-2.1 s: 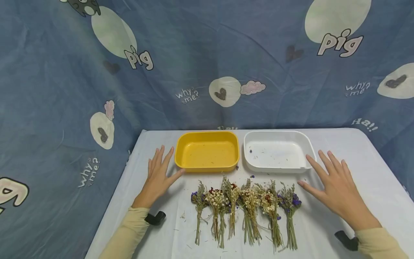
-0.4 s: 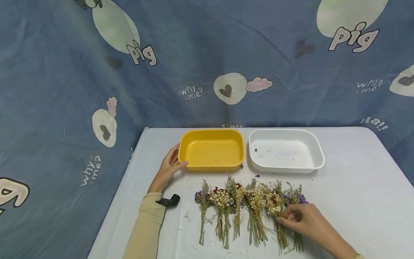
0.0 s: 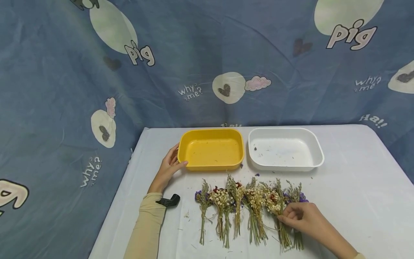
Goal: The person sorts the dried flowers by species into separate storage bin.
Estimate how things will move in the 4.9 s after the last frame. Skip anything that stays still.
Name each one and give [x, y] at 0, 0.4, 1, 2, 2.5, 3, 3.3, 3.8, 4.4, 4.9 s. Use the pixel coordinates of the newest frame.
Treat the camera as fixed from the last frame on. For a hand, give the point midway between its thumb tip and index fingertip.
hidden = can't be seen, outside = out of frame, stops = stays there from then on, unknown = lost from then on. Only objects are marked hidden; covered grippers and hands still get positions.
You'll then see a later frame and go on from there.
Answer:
white dried flower bunch: [278, 214] [281, 211] [278, 203] [252, 170] [234, 155] [215, 148] [210, 145] [203, 149] stops
right hand: [274, 218] [276, 216] [273, 204] [247, 173] [229, 160] [210, 151] [206, 148] [198, 150] [199, 153] [199, 154]

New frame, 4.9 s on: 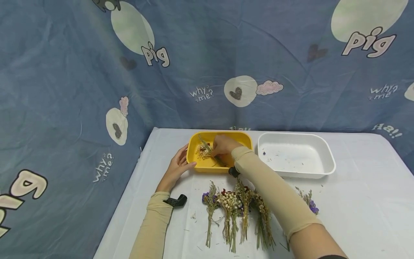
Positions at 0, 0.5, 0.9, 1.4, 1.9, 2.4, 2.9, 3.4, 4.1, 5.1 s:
white dried flower bunch: [264, 214] [264, 214] [264, 214] [264, 214] [264, 214] [264, 214] [264, 214] [264, 214] [267, 216] [272, 210]
right hand: [208, 156] [207, 147] [214, 141] [234, 149] [252, 163] [258, 184] [263, 204] [260, 216] [259, 220] [263, 213]

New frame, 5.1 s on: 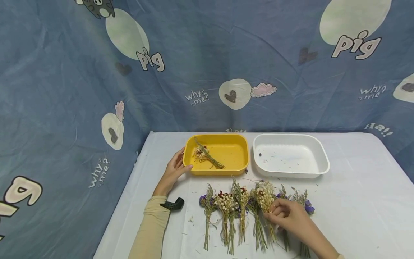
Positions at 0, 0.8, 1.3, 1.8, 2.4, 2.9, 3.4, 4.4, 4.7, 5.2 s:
white dried flower bunch: [268, 210] [267, 196] [265, 179] [254, 167] [246, 154] [233, 151] [223, 151] [218, 155] stops
right hand: [259, 213] [260, 197] [257, 181] [247, 169] [239, 157] [228, 154] [217, 152] [213, 156] [213, 156] [212, 152]

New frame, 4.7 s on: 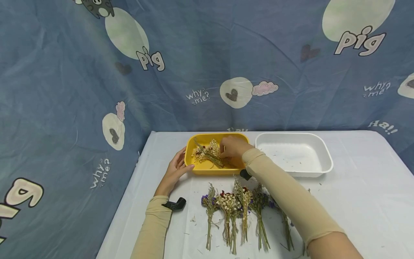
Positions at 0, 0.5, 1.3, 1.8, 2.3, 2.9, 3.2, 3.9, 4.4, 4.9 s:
white dried flower bunch: [245, 211] [245, 211] [245, 211] [245, 211] [245, 211] [245, 211] [245, 211] [246, 209] [248, 207] [249, 203]
right hand: [214, 156] [214, 151] [226, 156] [233, 170] [239, 188] [239, 207] [237, 213] [240, 212] [242, 210] [243, 206]

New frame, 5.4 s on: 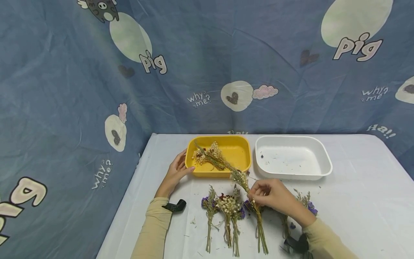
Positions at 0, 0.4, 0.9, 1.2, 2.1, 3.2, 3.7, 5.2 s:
white dried flower bunch: [248, 191] [249, 177] [245, 166] [241, 157] [230, 149] [227, 154] stops
right hand: [243, 197] [242, 182] [239, 170] [236, 163] [226, 152] [224, 158] [221, 151] [229, 213]

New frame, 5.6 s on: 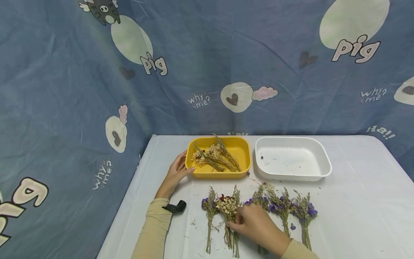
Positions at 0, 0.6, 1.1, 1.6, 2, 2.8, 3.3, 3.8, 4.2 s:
white dried flower bunch: [228, 217] [228, 217] [228, 217] [228, 216] [228, 210] [234, 188] [233, 173] [228, 165] [219, 157]
right hand: [225, 225] [222, 228] [219, 228] [221, 225] [223, 218] [229, 194] [230, 178] [224, 165] [216, 161]

